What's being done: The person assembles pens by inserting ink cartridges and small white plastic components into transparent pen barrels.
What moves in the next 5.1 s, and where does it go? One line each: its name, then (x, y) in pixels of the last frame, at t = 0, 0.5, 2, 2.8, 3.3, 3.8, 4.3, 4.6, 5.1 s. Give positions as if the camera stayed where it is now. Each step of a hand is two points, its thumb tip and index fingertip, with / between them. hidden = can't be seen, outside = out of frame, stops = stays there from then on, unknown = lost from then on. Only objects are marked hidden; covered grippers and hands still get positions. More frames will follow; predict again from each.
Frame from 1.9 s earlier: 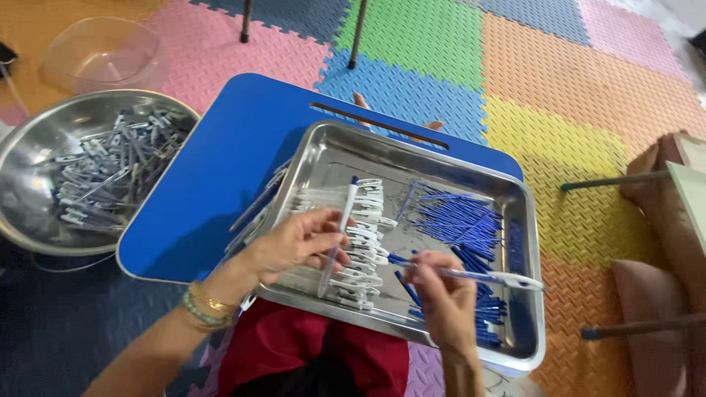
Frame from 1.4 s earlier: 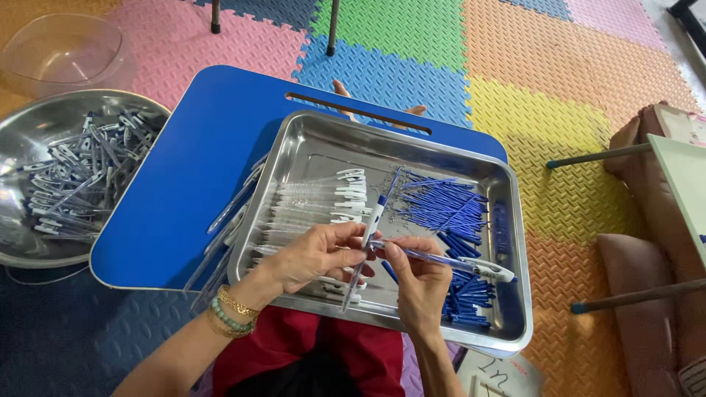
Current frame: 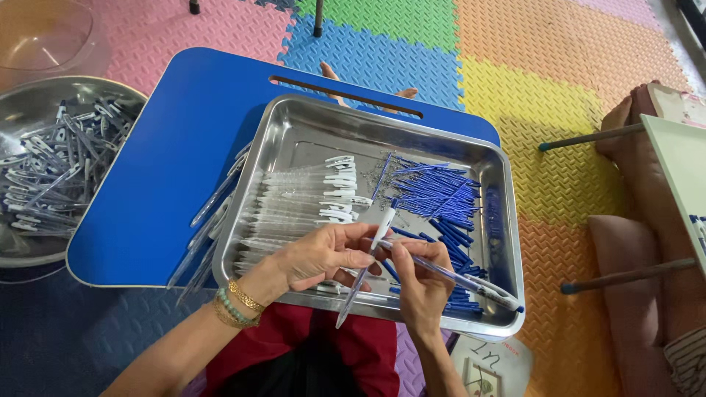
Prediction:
blue and white retractable pen: (452, 276) (454, 288) (541, 229) (565, 252) (527, 256) (500, 209) (452, 174) (380, 166) (387, 158)
clear pen barrel with white clip: (367, 265) (367, 263) (347, 290) (382, 227) (400, 203) (388, 155) (342, 155) (308, 161) (308, 165)
thin blue ink cartridge: hidden hidden (441, 273) (429, 232) hidden hidden hidden hidden hidden
left hand: (373, 262)/(394, 240) (377, 266)/(392, 240) (365, 290)/(397, 246) (406, 251)/(423, 219) (419, 209)/(438, 195) (412, 177)/(410, 176) (364, 157)/(364, 148) (327, 163)/(332, 154) (291, 142)/(297, 133)
right hand: (398, 248)/(405, 250) (395, 253)/(402, 259) (511, 234)/(501, 238) (527, 256)/(518, 255) (503, 265)/(496, 259) (458, 202)/(445, 193) (430, 191)/(428, 190) (389, 181)/(387, 180) (400, 179)/(404, 172)

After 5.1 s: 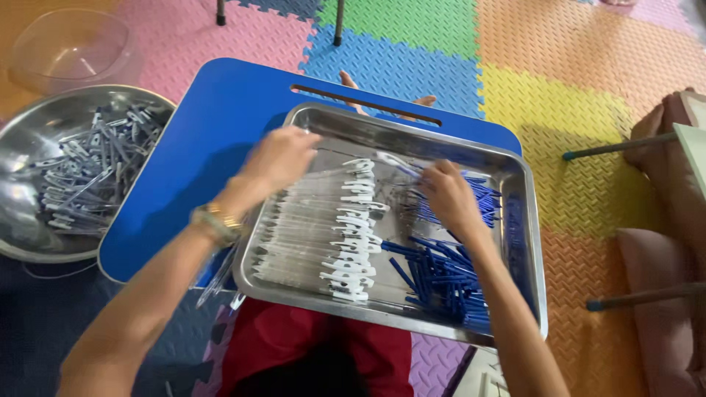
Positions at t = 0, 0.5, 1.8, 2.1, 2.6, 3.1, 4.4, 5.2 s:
blue and white retractable pen: (406, 169) (500, 188) (454, 265) (457, 272) (464, 287) (507, 299) (553, 268) (562, 282)
clear pen barrel with white clip: hidden (229, 221) (368, 251) (372, 265) (370, 282) (368, 308) (358, 369) (349, 299)
thin blue ink cartridge: hidden hidden hidden hidden hidden hidden (438, 311) (433, 296)
left hand: (312, 152)/(319, 142) (244, 204)/(241, 195) (370, 258)/(389, 238) (377, 270)/(394, 240) (378, 285)/(392, 254) (381, 309)/(399, 279) (354, 383)/(394, 323) (384, 304)/(381, 303)
right hand: (418, 190)/(423, 183) (477, 206)/(462, 224) (397, 248)/(404, 245) (401, 255)/(408, 252) (403, 266)/(409, 267) (454, 288)/(435, 298) (522, 269)/(503, 271) (532, 279)/(516, 282)

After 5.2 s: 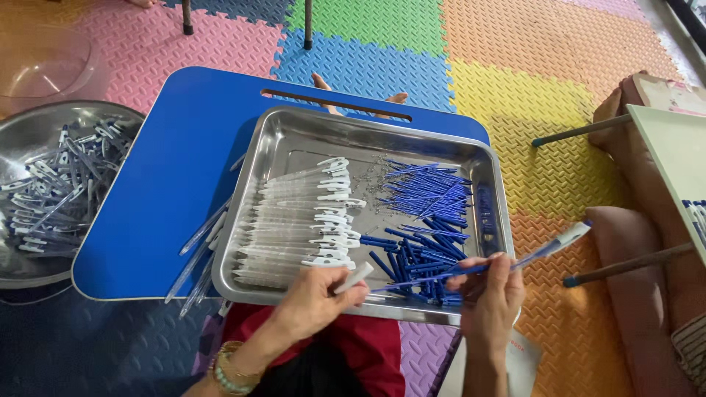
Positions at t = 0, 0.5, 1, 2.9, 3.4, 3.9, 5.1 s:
blue and white retractable pen: (529, 257) (515, 251) (524, 266) hidden hidden hidden (404, 301)
clear pen barrel with white clip: (331, 293) (373, 209) (359, 154) hidden hidden hidden hidden
clear pen barrel with white clip: hidden hidden hidden hidden (204, 224) (220, 259) (322, 299)
left hand: (365, 295)/(363, 295) (399, 214)/(390, 214) (379, 173)/(377, 174) (156, 256)/(146, 243) (204, 221)/(208, 211) (221, 265)/(226, 223) (330, 307)/(342, 274)
right hand: (503, 258)/(488, 262) (495, 271)/(484, 264) (502, 283)/(489, 274) unknown

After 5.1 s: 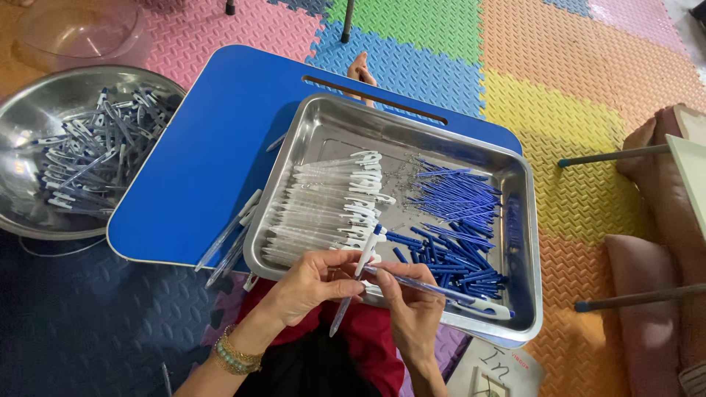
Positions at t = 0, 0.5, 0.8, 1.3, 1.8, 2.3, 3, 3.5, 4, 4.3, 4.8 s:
blue and white retractable pen: (439, 291) (454, 301) (474, 297) (474, 223) (533, 221) (494, 198) (494, 194) (520, 183) (521, 177) (517, 187) (575, 229)
clear pen barrel with white clip: (355, 280) (365, 282) (372, 278) (378, 293) (369, 302) (401, 216) (401, 153) (408, 149) (406, 166) (393, 157) (348, 157)
thin blue ink cartridge: hidden hidden hidden hidden (443, 259) (445, 233) (448, 203) hidden hidden hidden hidden
left hand: (364, 288)/(376, 259) (377, 283)/(390, 262) (383, 282)/(397, 257) (394, 298)/(411, 255) (385, 302)/(410, 250) (415, 218)/(426, 215) (407, 168)/(411, 171) (410, 165)/(414, 165) (414, 179)/(415, 178) (407, 172)/(407, 159) (324, 134)/(344, 126)
right hand: (381, 275)/(385, 269) (388, 271)/(392, 269) (413, 265)/(406, 265) (442, 234)/(428, 238) (496, 237)/(486, 246) (469, 217)/(446, 213) (469, 215)/(460, 215) (497, 206)/(491, 213) (495, 199)/(489, 205) (509, 207)/(506, 206) (536, 238)/(512, 238)

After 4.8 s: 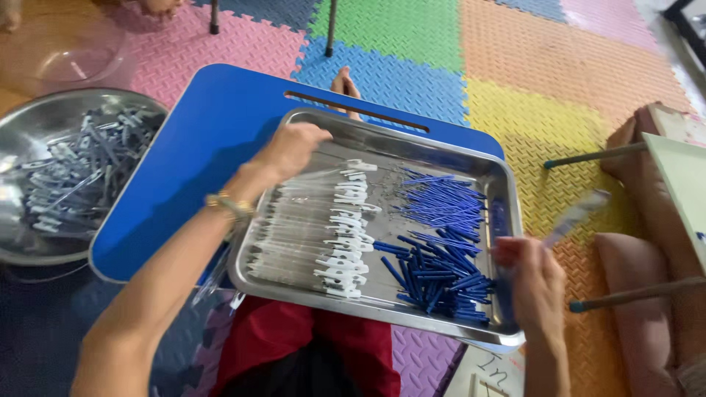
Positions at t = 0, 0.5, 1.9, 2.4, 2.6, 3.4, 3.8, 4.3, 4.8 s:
blue and white retractable pen: (557, 232) (547, 234) (482, 255) (452, 265) (453, 267) (483, 290) (489, 293) stops
clear pen barrel with white clip: hidden (218, 244) (359, 258) (361, 261) (363, 262) (188, 237) (307, 228) hidden hidden
clear pen barrel with white clip: hidden hidden hidden hidden hidden hidden hidden (238, 218) (232, 169)
left hand: (309, 149)/(329, 140) (243, 209)/(236, 200) (363, 245)/(373, 218) (365, 255)/(381, 233) (367, 260)/(384, 239) (199, 228)/(205, 206) (314, 236)/(327, 216) (249, 202)/(234, 208) (239, 178)/(243, 166)
right hand: (520, 242)/(497, 243) (515, 238)/(487, 239) (434, 251)/(414, 262) (396, 255)/(400, 248) (395, 254)/(401, 249) (433, 273)/(431, 271) (438, 276)/(437, 273) stops

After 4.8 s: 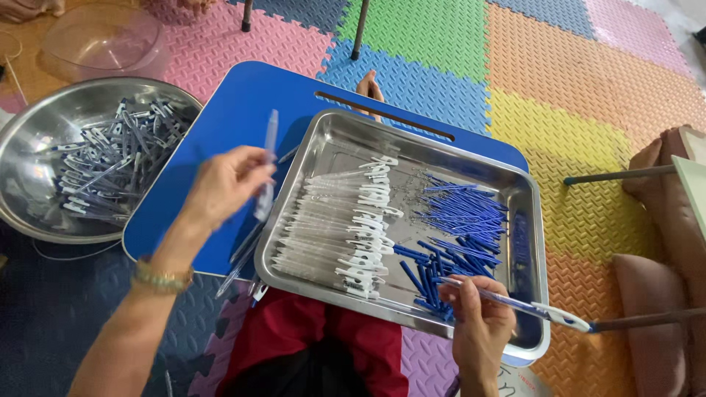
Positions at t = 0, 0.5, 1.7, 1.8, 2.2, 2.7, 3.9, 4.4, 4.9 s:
blue and white retractable pen: (516, 303) (452, 278) (480, 320) (480, 320) (440, 369) (494, 293) (558, 259) (573, 217) (553, 208)
clear pen barrel with white clip: (268, 165) (367, 235) (384, 307) (385, 307) (387, 316) (391, 345) (385, 330) (389, 207) (393, 181)
left hand: (274, 174)/(278, 163) (373, 247)/(370, 235) (393, 306)/(410, 291) (395, 306)/(412, 289) (399, 309)/(411, 293) (410, 344)/(434, 302) (410, 330)/(435, 288) (401, 209)/(416, 208) (407, 186)/(408, 186)
right hand: (465, 283)/(464, 281) (416, 279)/(409, 285) (418, 298)/(421, 292) (418, 297)/(421, 293) (405, 312)/(411, 310) (442, 289)/(424, 285) (532, 281)/(515, 263) (547, 229)/(540, 228) (532, 222)/(527, 224)

